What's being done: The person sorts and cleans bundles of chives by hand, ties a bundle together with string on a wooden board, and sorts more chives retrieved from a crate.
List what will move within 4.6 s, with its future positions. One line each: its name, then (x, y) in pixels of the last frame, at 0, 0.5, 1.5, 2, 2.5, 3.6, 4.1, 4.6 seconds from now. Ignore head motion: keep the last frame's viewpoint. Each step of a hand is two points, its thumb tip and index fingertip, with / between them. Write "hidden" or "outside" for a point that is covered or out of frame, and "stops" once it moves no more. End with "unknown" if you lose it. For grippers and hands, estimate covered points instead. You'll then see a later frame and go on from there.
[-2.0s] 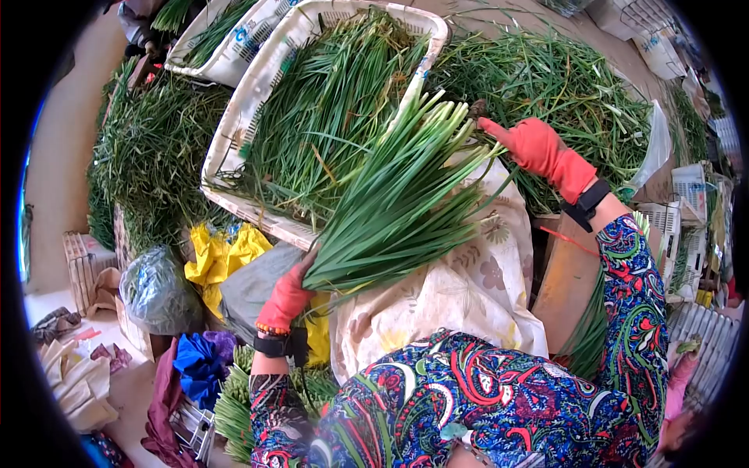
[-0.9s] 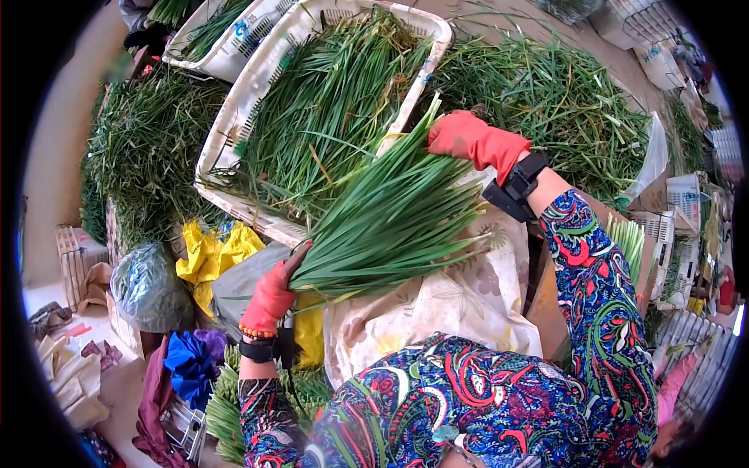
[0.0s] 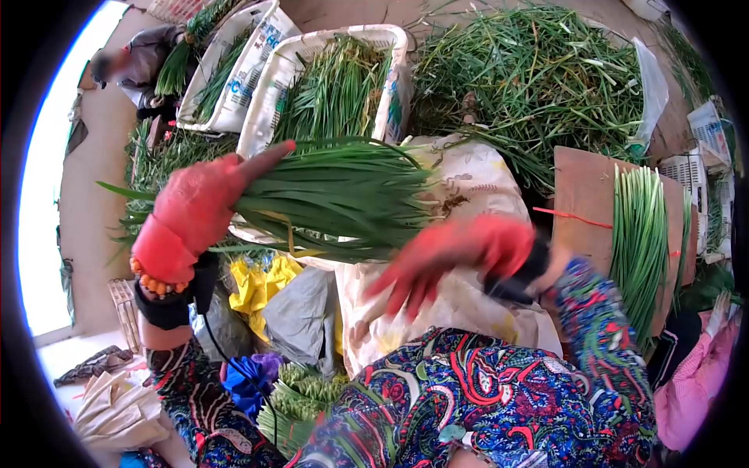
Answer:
bunch of cleaned chives: (328, 199) (390, 213) (435, 265) (419, 256) (411, 258) (407, 258) (369, 249) (371, 251)
left hand: (237, 196)/(284, 144) (263, 311)/(312, 286) (367, 288)/(404, 289) (346, 273)/(385, 272) (337, 283)/(369, 275) (337, 287)/(361, 280) (333, 289)/(356, 283) (331, 287)/(355, 280)
right hand: (393, 273)/(374, 292) (439, 145)/(387, 142) (480, 98)/(433, 121) (501, 217)/(487, 183) (577, 63)/(574, 48) (545, 57)/(548, 48) (405, 211)/(416, 214) (391, 282)/(399, 287)

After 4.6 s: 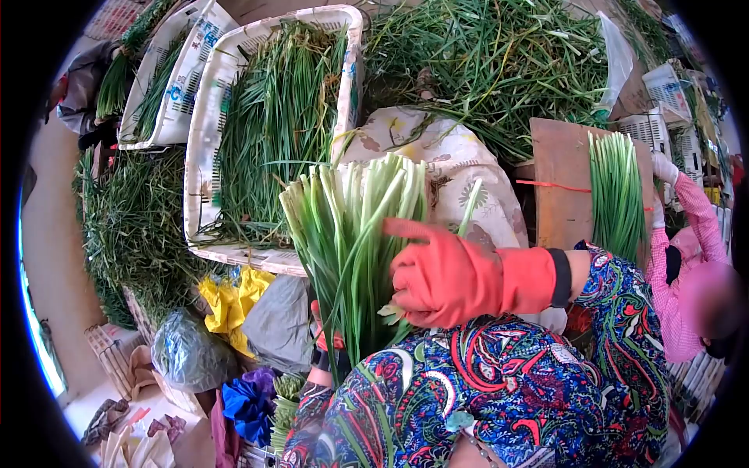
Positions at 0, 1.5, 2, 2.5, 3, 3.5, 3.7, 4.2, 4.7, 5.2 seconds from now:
bunch of cleaned chives: (351, 252) (384, 262) (371, 271) (401, 263) (402, 266) (406, 272) (406, 269) (410, 282) (425, 279) (427, 269)
left hand: (317, 298)/(341, 285) (353, 297)/(372, 284) (349, 294)/(371, 293) (375, 308)/(385, 286) (390, 304)/(394, 276) (381, 303)/(388, 274) (383, 302)/(386, 273) (402, 308)/(400, 270) (410, 315)/(408, 274) (401, 314)/(405, 282)
right hand: (404, 292)/(414, 296) (439, 147)/(412, 152) (375, 249)/(378, 251) (469, 57)/(451, 56) (405, 195)/(378, 127) (400, 109)/(383, 117) outside (406, 225)/(415, 229) (415, 238)/(401, 235) (452, 125)/(442, 126)

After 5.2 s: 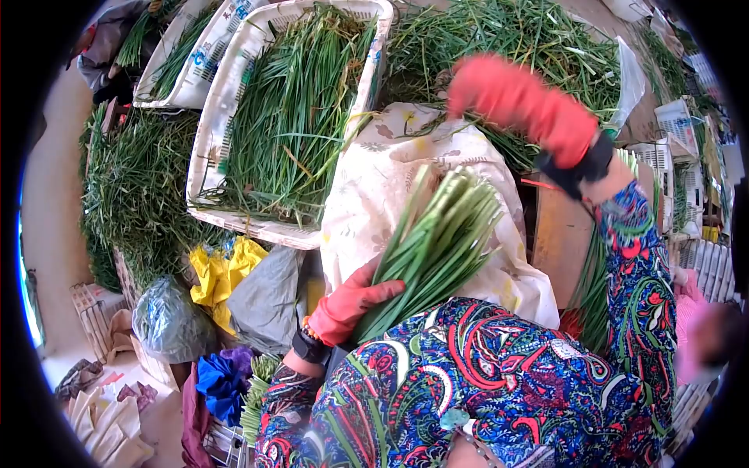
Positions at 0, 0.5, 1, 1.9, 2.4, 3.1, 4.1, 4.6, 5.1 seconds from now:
bunch of cleaned chives: (431, 246) (404, 239) (407, 258) (405, 242) (397, 236) (399, 231) (391, 214) (425, 197) (430, 228)
left hand: (398, 287)/(406, 258) (353, 266)/(370, 269) (361, 259)/(385, 256) (359, 276)/(373, 260) (342, 274)/(355, 262) (361, 266)/(376, 244) (357, 254)/(366, 229) (381, 201)/(384, 160) (437, 199)/(391, 165)
right hand: (473, 104)/(462, 105) (411, 119)/(394, 97) (398, 215)/(387, 202) (513, 50)/(515, 49) (503, 86)/(492, 83) (516, 191)/(474, 166) (496, 166)/(451, 154) (472, 117)/(438, 103) (421, 133)/(427, 89)

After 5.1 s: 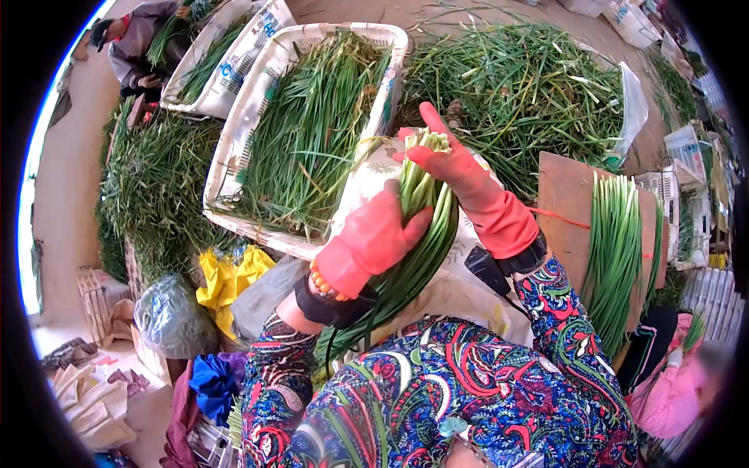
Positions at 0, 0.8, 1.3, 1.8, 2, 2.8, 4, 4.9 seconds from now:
bunch of cleaned chives: (419, 240) (258, 123) (336, 203) (333, 212) (350, 205) (645, 256) (616, 280) (617, 275)
left hand: (427, 214)/(390, 183) (231, 239)/(316, 212) (356, 298)/(348, 268) (327, 302)/(345, 289) (321, 319)/(339, 294) (615, 141)/(611, 167) (584, 224)/(625, 234) (594, 214)/(623, 229)
right hand: (410, 153)/(425, 116) (234, 229)/(199, 225) (342, 318)/(324, 310) (358, 264)/(302, 262) (340, 271)/(289, 279) (628, 264)/(670, 245) (620, 336)/(624, 331) (725, 149)/(714, 139)

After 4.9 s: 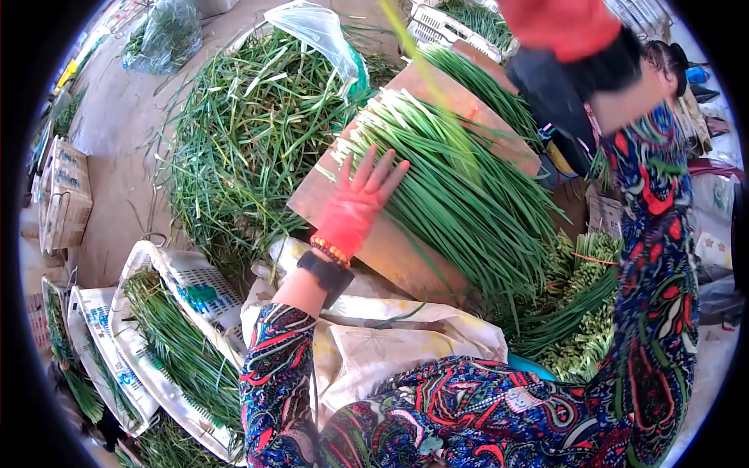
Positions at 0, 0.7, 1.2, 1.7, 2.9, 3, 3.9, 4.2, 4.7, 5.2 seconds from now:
bunch of cleaned chives: (451, 199) (437, 204) (439, 195) (450, 180) (453, 175) (450, 174) (428, 171) (431, 157) stops
bunch of untrimmed chives: hidden hidden hidden hidden hidden hidden hidden hidden (166, 310) (152, 319)
red string: hidden hidden (461, 123) (380, 252) stops
left hand: (370, 188)/(406, 162) (401, 170)/(428, 138) (397, 175)/(424, 138) (402, 184)/(419, 144) (380, 141)/(377, 143) (384, 141)/(381, 143) (219, 335)/(208, 324) (194, 387)/(187, 382) (176, 312)/(148, 327) (171, 331)/(149, 341)
right hand: outside (422, 138)/(419, 139) (471, 107)/(476, 106) (411, 214)/(429, 149) (405, 212)/(428, 149) (405, 212)/(428, 149) (414, 214)/(416, 158) (278, 271)/(265, 242) (206, 338)/(189, 331) (152, 323)/(145, 308)

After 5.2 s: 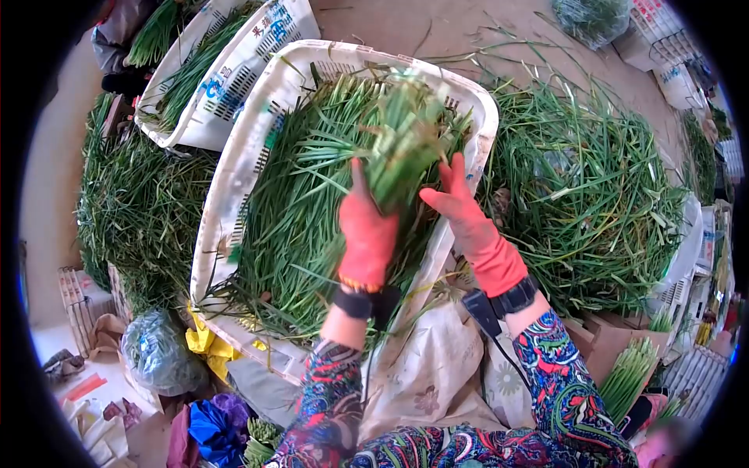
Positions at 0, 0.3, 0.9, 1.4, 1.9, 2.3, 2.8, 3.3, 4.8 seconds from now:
bunch of untrimmed chives: (400, 158) (446, 210) (471, 238) (483, 273) (489, 280) (510, 310) hidden outside (525, 316)
left hand: (395, 200)/(353, 159) (438, 260)/(427, 210) (429, 168)/(431, 153) (473, 248)/(468, 249) (457, 212)/(450, 214) (482, 325)/(491, 247) unknown
right hand: (427, 186)/(432, 151) (447, 205)/(444, 193) (490, 224)/(478, 213) (507, 266)/(495, 235) (521, 270)/(510, 231) (467, 329)/(492, 256) unknown

